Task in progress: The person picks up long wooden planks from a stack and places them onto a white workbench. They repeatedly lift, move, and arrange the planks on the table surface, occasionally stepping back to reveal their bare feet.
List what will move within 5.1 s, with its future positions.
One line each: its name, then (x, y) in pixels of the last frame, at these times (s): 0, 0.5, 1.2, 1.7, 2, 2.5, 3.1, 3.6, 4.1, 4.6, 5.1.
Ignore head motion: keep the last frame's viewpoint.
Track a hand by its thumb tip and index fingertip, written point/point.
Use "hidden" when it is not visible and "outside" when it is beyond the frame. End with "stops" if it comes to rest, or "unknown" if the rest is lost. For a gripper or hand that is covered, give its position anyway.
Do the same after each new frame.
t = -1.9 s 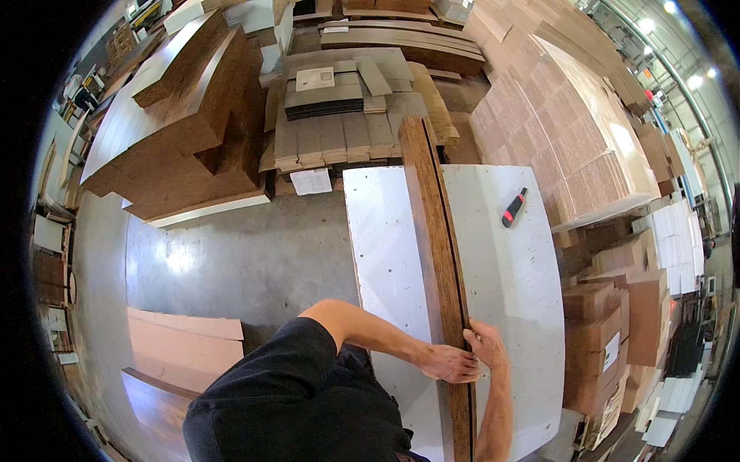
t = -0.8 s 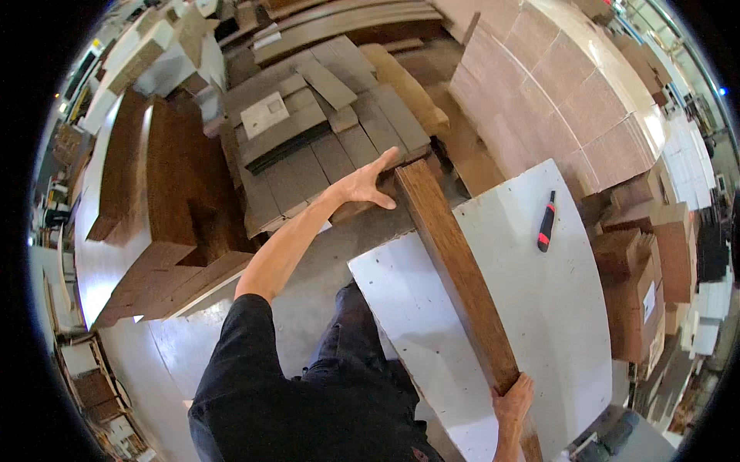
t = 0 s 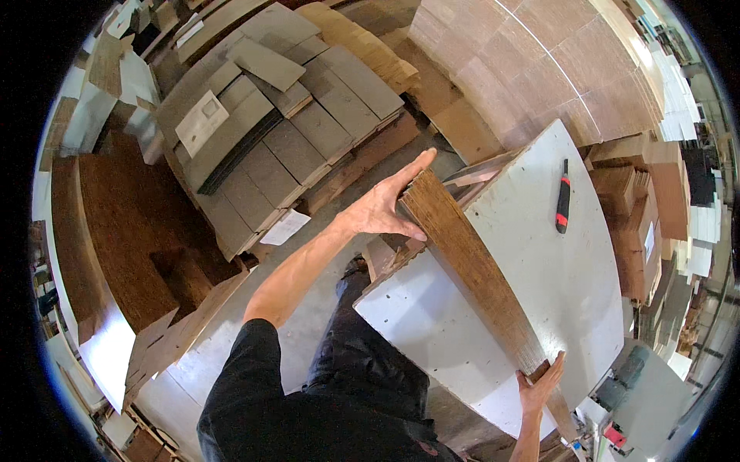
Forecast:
bundle of long brown wooden planks: (491, 295) (499, 305) (553, 398) outside outside outside outside outside outside (348, 438) (348, 432)
left hand: (420, 239)/(432, 155) (414, 244)/(439, 165) (384, 227)/(404, 146) (495, 281)/(513, 190) (519, 276)/(542, 201) (534, 337)/(563, 277) (453, 442)/(479, 402) (455, 424)/(469, 396) (404, 427)/(412, 411) (386, 419)/(391, 409) (388, 419)/(395, 408)
right hand: (523, 374)/(561, 354) (515, 376)/(544, 363) (544, 423)/(549, 424) (536, 435)/(549, 408) (478, 453)/(488, 422) (336, 443)/(345, 422) (286, 459)/(294, 444) outside/(295, 452) (296, 454)/(297, 443) (292, 450)/(294, 443) (287, 446)/(289, 439)

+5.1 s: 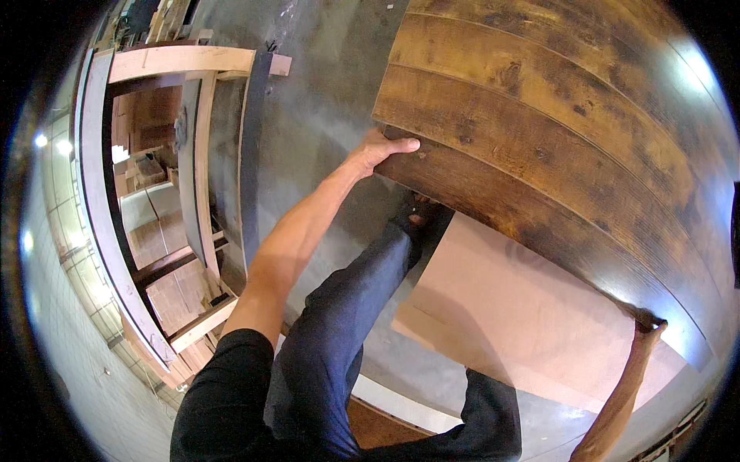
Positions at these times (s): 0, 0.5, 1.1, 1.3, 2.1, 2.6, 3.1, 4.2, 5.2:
bundle of long brown wooden planks: (543, 225) (583, 252) (595, 287) (595, 287) (595, 287) (595, 287) (595, 287) (595, 287) hidden
long brown wooden plank: hidden hidden (68, 188) (68, 188) (68, 188) (79, 173) (73, 174) (74, 215) (87, 247)
left hand: (415, 146)/(408, 129) (427, 142)/(417, 133) (337, 282)/(340, 260) (302, 299)/(308, 279) (125, 301)/(125, 291) (100, 202)/(97, 200) (96, 216)/(105, 221) (133, 336)/(129, 329) (136, 316)/(135, 309)
right hand: (668, 321)/(655, 309) (672, 327)/(657, 315) outside (433, 459)/(430, 455) (334, 418)/(339, 415) (202, 352)/(218, 346) (97, 250)/(109, 240) (104, 222)/(113, 227) (107, 236)/(105, 231)

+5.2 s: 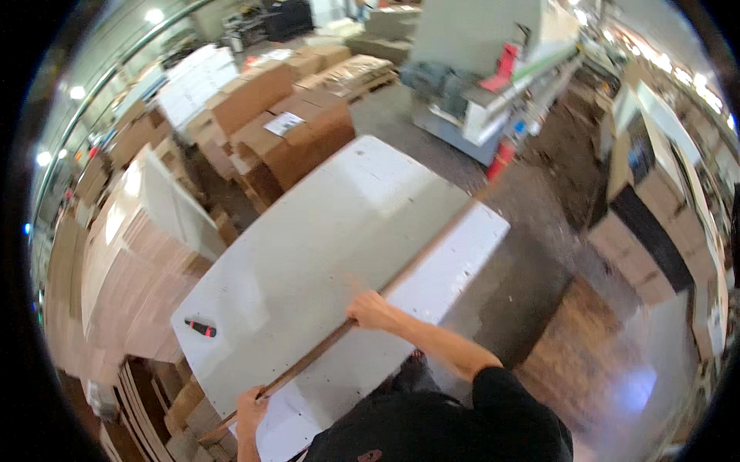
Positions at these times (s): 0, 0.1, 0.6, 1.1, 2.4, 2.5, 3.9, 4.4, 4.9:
long brown wooden plank: (353, 320) (357, 323) (344, 328) (344, 329) (338, 345) (340, 342) (402, 271) (328, 347) (323, 351)
long brown wooden plank: hidden hidden hidden hidden (440, 107) (440, 107) (440, 107) (394, 150) (344, 193)
left hand: (266, 397)/(264, 389) (281, 389)/(278, 384) (289, 380)/(282, 382) (292, 381)/(285, 381) outside outside (338, 350)/(329, 353) (342, 344)/(331, 347) (342, 344)/(331, 348)
right hand: (354, 323)/(358, 317) (359, 324)/(363, 318) (357, 323)/(363, 313) (358, 325)/(363, 315) (365, 328)/(370, 318) (364, 327)/(369, 317) (440, 182)/(435, 168) (461, 136)/(452, 119) (431, 132)/(420, 121)

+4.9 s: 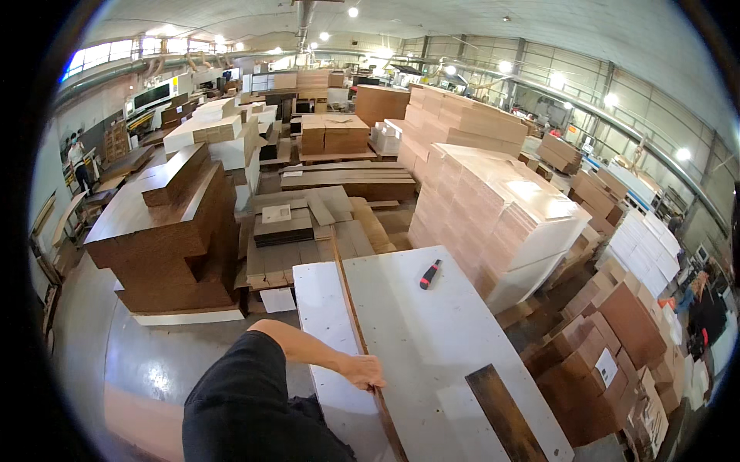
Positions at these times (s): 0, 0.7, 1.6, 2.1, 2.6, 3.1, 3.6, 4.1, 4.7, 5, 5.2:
long brown wooden plank: (372, 375) (378, 390) (369, 352) (369, 351) (383, 387) (409, 444) (402, 436) (377, 385) (380, 379) (375, 374) (379, 372)
long brown wooden plank: (515, 433) (413, 381) (353, 315) (348, 312) (370, 331) (435, 449) (456, 448) (387, 382) (373, 369) (357, 350) (354, 340)
left hand: (371, 393)/(372, 382) (376, 398)/(379, 388) (383, 397)/(390, 387) (385, 398)/(395, 385) (384, 396)/(391, 390) (383, 383)/(397, 376) (366, 381)/(375, 377) (374, 397)/(382, 387) (379, 397)/(387, 387) (378, 401)/(387, 392) (382, 402)/(391, 394)
right hand: outside (461, 432)/(465, 427) (407, 389)/(408, 380) (404, 387)/(403, 382) (397, 424)/(410, 420) (396, 411)/(413, 416) outside outside outside outside outside

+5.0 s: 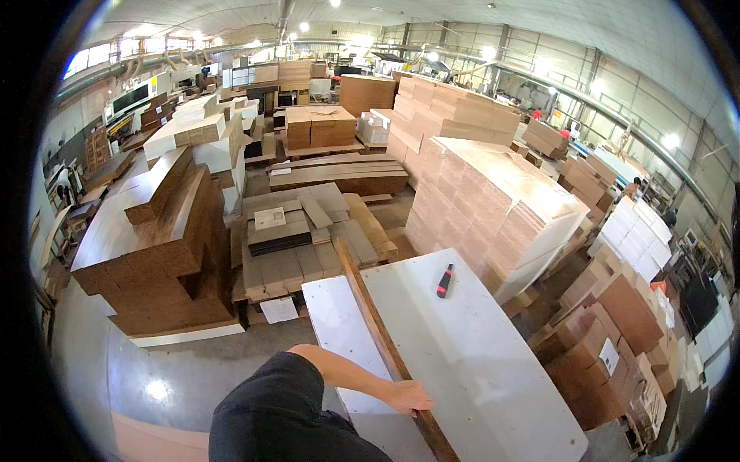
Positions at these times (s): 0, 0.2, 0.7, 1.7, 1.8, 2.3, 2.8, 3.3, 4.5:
long brown wooden plank: (407, 390) (410, 389) (447, 460) outside outside outside (447, 460) (430, 433) (424, 434)
long brown wooden plank: (410, 388) (414, 387) (451, 458) outside outside (453, 461) (451, 458) (433, 432) (427, 432)

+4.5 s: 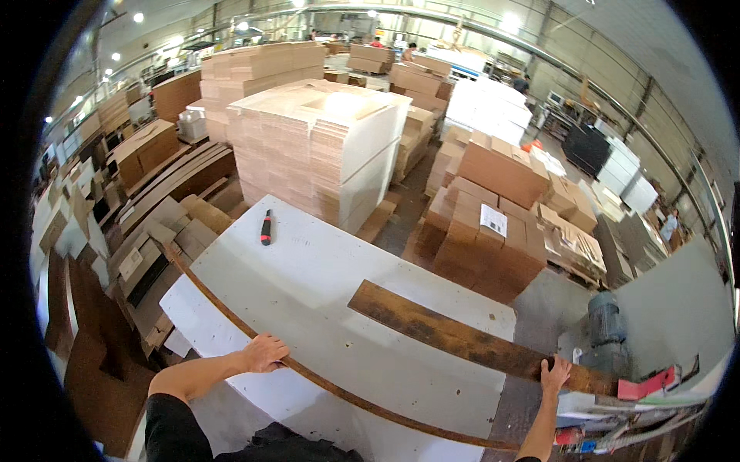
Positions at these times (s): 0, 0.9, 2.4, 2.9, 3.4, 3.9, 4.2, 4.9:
long brown wooden plank: (318, 381) (308, 381) (275, 342) (302, 365) (363, 385) (366, 400) (353, 394) (318, 379)
long brown wooden plank: (319, 378) (310, 378) (277, 336) (303, 361) (372, 378) (367, 397) (356, 391) (319, 375)
long brown wooden plank: (497, 352) (453, 339) (179, 322) (253, 329) (381, 377) (376, 398) (415, 411) (319, 372)
left hand: (283, 367)/(283, 357) (278, 364)/(278, 356) (302, 363)/(305, 341) (292, 364)/(297, 348) (290, 352)/(302, 330) (280, 360)/(286, 347) (284, 362)/(288, 347) (287, 370)/(285, 354)
right hand: (544, 363)/(555, 356) (480, 344)/(492, 349) (325, 359)/(324, 353) (311, 366)/(316, 362) (323, 367)/(333, 343) (437, 422)/(451, 411) (550, 446)/(555, 445) (551, 434)/(551, 432)

